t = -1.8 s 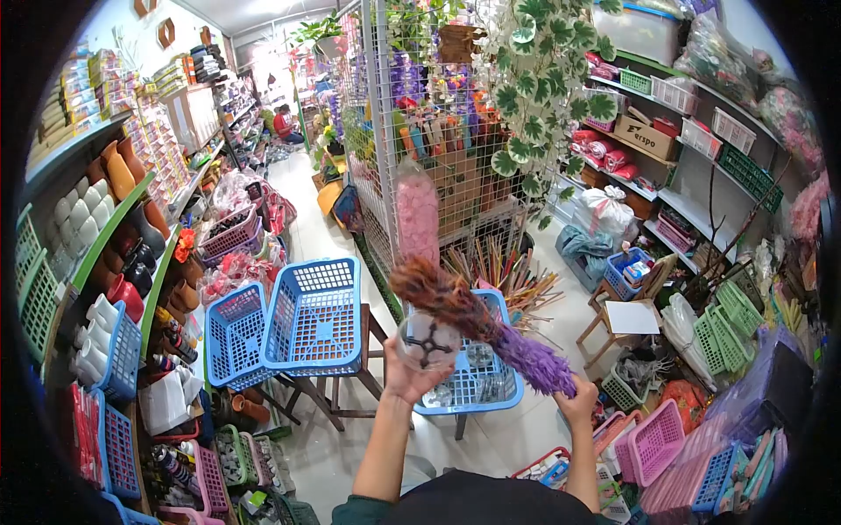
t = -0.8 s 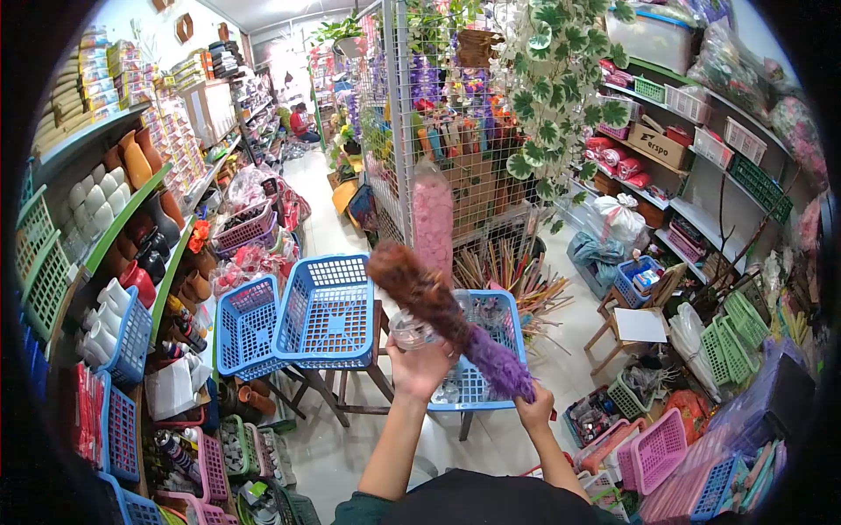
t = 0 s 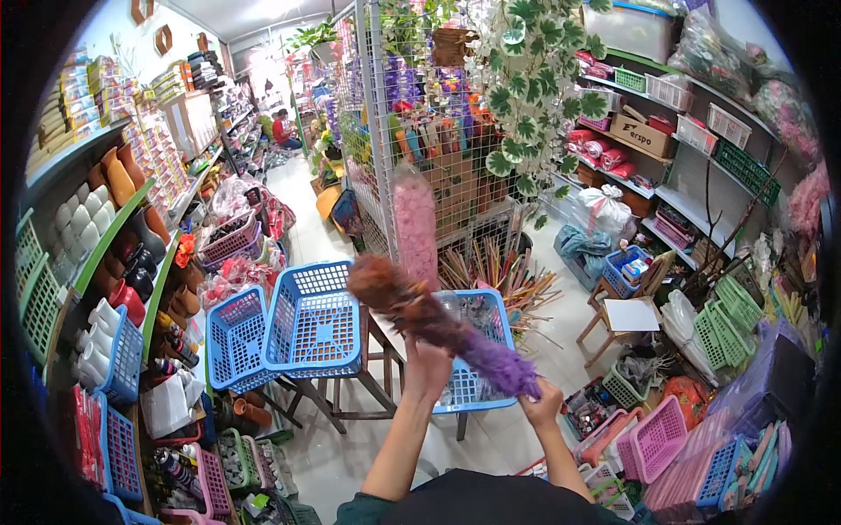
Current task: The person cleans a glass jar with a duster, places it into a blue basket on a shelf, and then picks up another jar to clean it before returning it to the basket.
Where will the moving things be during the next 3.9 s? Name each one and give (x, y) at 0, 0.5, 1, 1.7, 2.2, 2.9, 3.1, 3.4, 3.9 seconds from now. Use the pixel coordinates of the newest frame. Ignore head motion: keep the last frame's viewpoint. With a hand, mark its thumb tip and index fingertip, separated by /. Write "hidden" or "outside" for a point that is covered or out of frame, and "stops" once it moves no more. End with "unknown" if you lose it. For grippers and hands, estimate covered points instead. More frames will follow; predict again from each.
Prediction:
brown and purple feather duster: (449, 331) (452, 317) (452, 326) (488, 346) (463, 368) (471, 337) stops
clear glass jar with black insert: (427, 331) (439, 331) (433, 341) (420, 331) (446, 338) (446, 369) (448, 366) (428, 353) (210, 423)
left hand: (408, 329)/(429, 311) (446, 333)/(428, 310) (411, 339)/(434, 323) (384, 321)/(431, 304) (415, 341)/(440, 335) (420, 368)/(451, 358) (421, 363)/(453, 352) (398, 357)/(433, 343) (205, 431)/(223, 404)
right hand: (514, 392)/(526, 382) (532, 379)/(546, 365) (544, 377)/(553, 362) (563, 396)/(576, 385) (542, 403)/(552, 392) (462, 383)/(472, 381) (477, 376)/(487, 369) (430, 362)/(441, 325) (232, 454)/(213, 385)

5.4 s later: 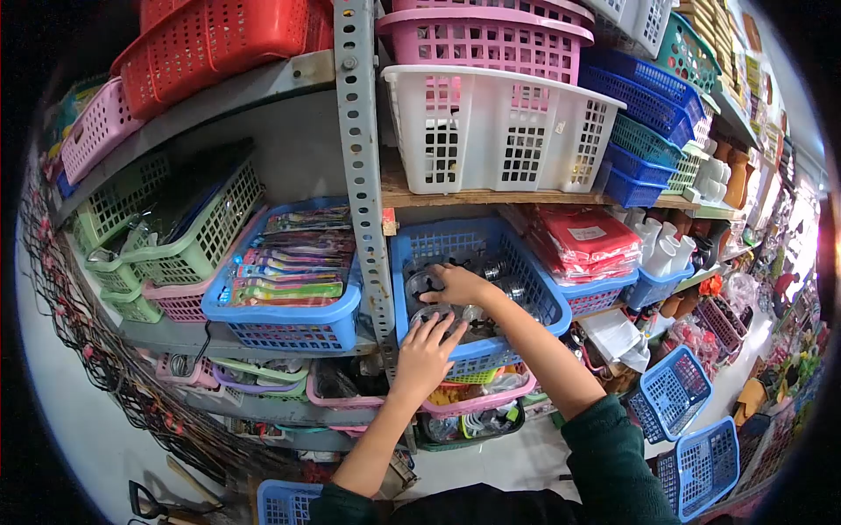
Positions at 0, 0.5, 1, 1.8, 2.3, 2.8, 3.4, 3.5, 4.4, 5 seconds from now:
left hand: (452, 361)/(464, 324) (462, 352)/(441, 331) (631, 430)/(641, 408) unknown
right hand: (421, 301)/(430, 268) (452, 334)/(451, 313) (637, 418)/(644, 399) unknown

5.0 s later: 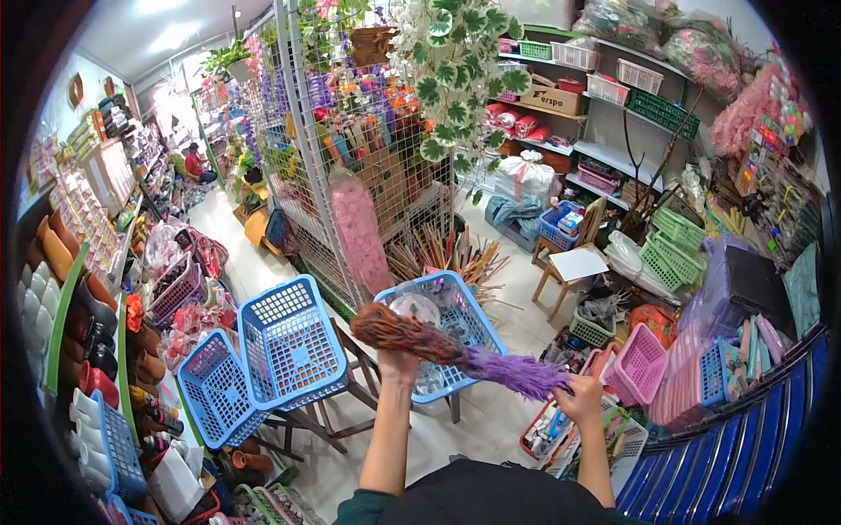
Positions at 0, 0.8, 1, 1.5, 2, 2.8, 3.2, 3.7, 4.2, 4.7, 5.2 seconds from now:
brown and purple feather duster: (463, 356) (486, 335) (488, 341) (484, 334) (480, 329) (481, 323) (481, 338) (478, 322) (475, 336) (471, 333) (470, 326)
clear glass jar with black insert: (413, 319) (418, 325) (409, 326) (418, 334) (428, 345) (447, 347) (419, 334) (431, 331) (391, 321) (417, 333) (427, 330)
left hand: (373, 326)/(394, 306) (386, 317)/(409, 298) (380, 320)/(406, 300) (435, 344)/(417, 323) (419, 335)/(413, 322) (418, 328)/(441, 322) (385, 325)/(411, 315) (411, 334)/(430, 321) (381, 330)/(395, 311) (402, 336)/(419, 323) (419, 334)/(426, 319)
right hand: (555, 388)/(558, 381) (564, 389)/(571, 383) (570, 394)/(576, 387) (576, 381)/(582, 374) (564, 379)/(571, 373) (556, 382)/(565, 380) (557, 385)/(565, 381) (547, 382)/(556, 381) (549, 387)/(557, 387) (539, 387)/(547, 384) (533, 379)/(541, 380)

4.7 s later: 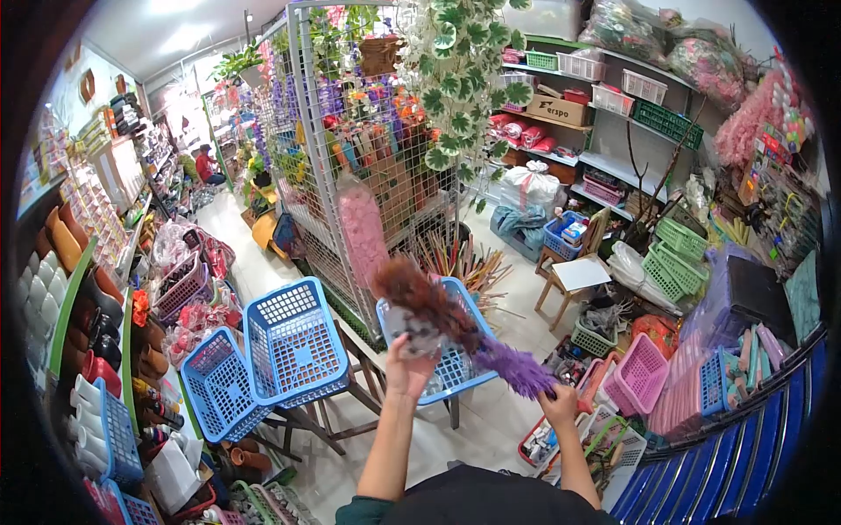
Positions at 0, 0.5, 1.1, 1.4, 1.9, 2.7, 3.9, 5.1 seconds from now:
brown and purple feather duster: (469, 336) (468, 329) (471, 330) (451, 348) (449, 319) (474, 352) (470, 345) (442, 329)
clear glass jar with black insert: (415, 332) (426, 330) (420, 328) (403, 335) (411, 327) (389, 319) (419, 349) (282, 414)
left hand: (401, 335)/(417, 323) (417, 334)/(424, 320) (415, 334)/(421, 321) (388, 332)/(401, 321) (407, 340)/(414, 322) (360, 320)/(403, 299) (393, 345)/(433, 344) (251, 426)/(287, 398)
right hand: (533, 389)/(542, 387) (529, 382)/(536, 383) (525, 387)/(533, 388) (514, 396)/(522, 394) (509, 380)/(518, 382) (547, 400)/(558, 399) (524, 388)/(532, 392) (288, 427)/(277, 380)

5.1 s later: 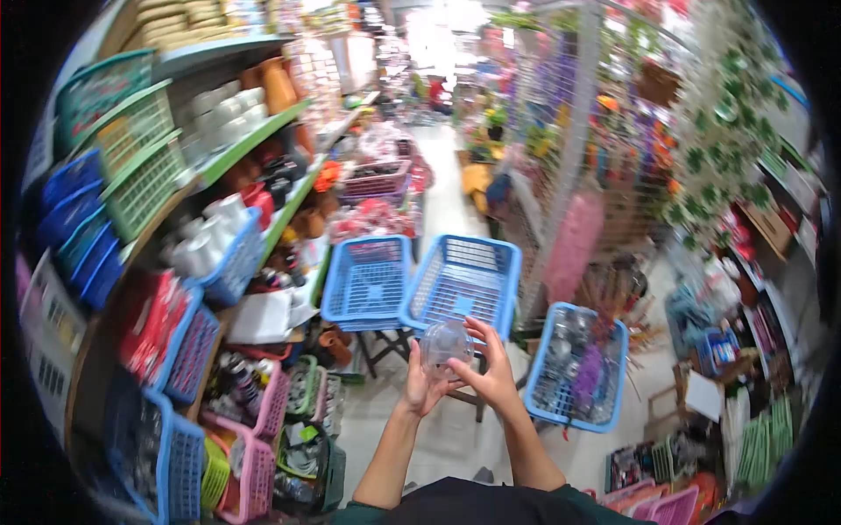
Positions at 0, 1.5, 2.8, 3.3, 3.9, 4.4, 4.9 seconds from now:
brown and purple feather duster: (591, 365) (591, 365) (591, 365) (591, 365) (597, 366) (601, 403) (610, 385)
clear glass jar with black insert: (447, 349) (132, 448) hidden hidden hidden hidden hidden
clear glass jar with black insert: hidden hidden hidden hidden (558, 369) (546, 384) (584, 347)
left hand: (408, 340)/(455, 337) (151, 490)/(146, 486) (257, 413)/(247, 402) (497, 376)/(498, 365) (559, 386)/(560, 375) (550, 384)/(548, 382) (583, 339)/(590, 340)
right hand: (450, 364)/(468, 321) (136, 461)/(126, 420) (257, 435)/(245, 406) (517, 379)/(532, 363) (579, 414)/(588, 408) (604, 460)/(614, 456) (617, 458)/(622, 456)

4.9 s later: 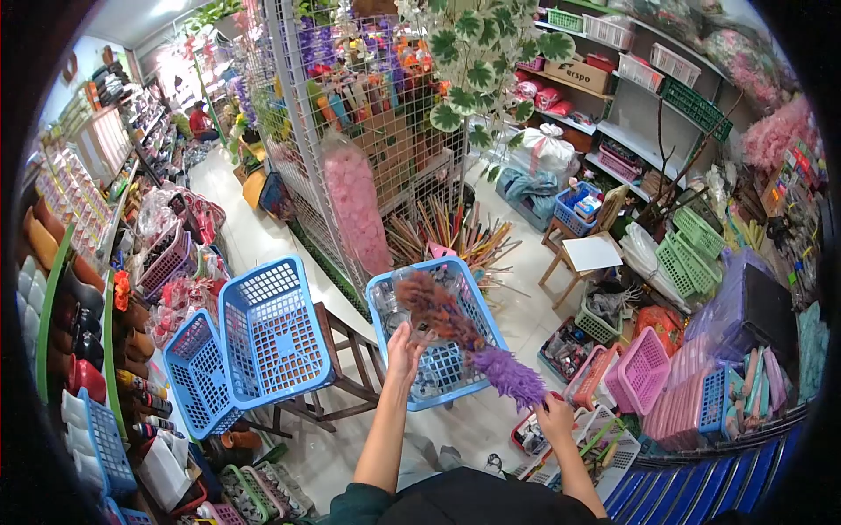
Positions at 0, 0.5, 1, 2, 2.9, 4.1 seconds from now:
brown and purple feather duster: (473, 343) (456, 356) (464, 345) (476, 337) (486, 331) (484, 331)
left hand: (403, 323)/(415, 316) (399, 324)/(412, 311) (400, 336)/(411, 319) (439, 353)/(422, 334) (390, 336)/(407, 328) (404, 350)/(420, 344)
right hand: (536, 406)/(541, 400) (539, 403)/(542, 394) (537, 405)/(542, 398) (555, 400)/(563, 386) (551, 401)/(559, 391) (538, 406)/(547, 400)

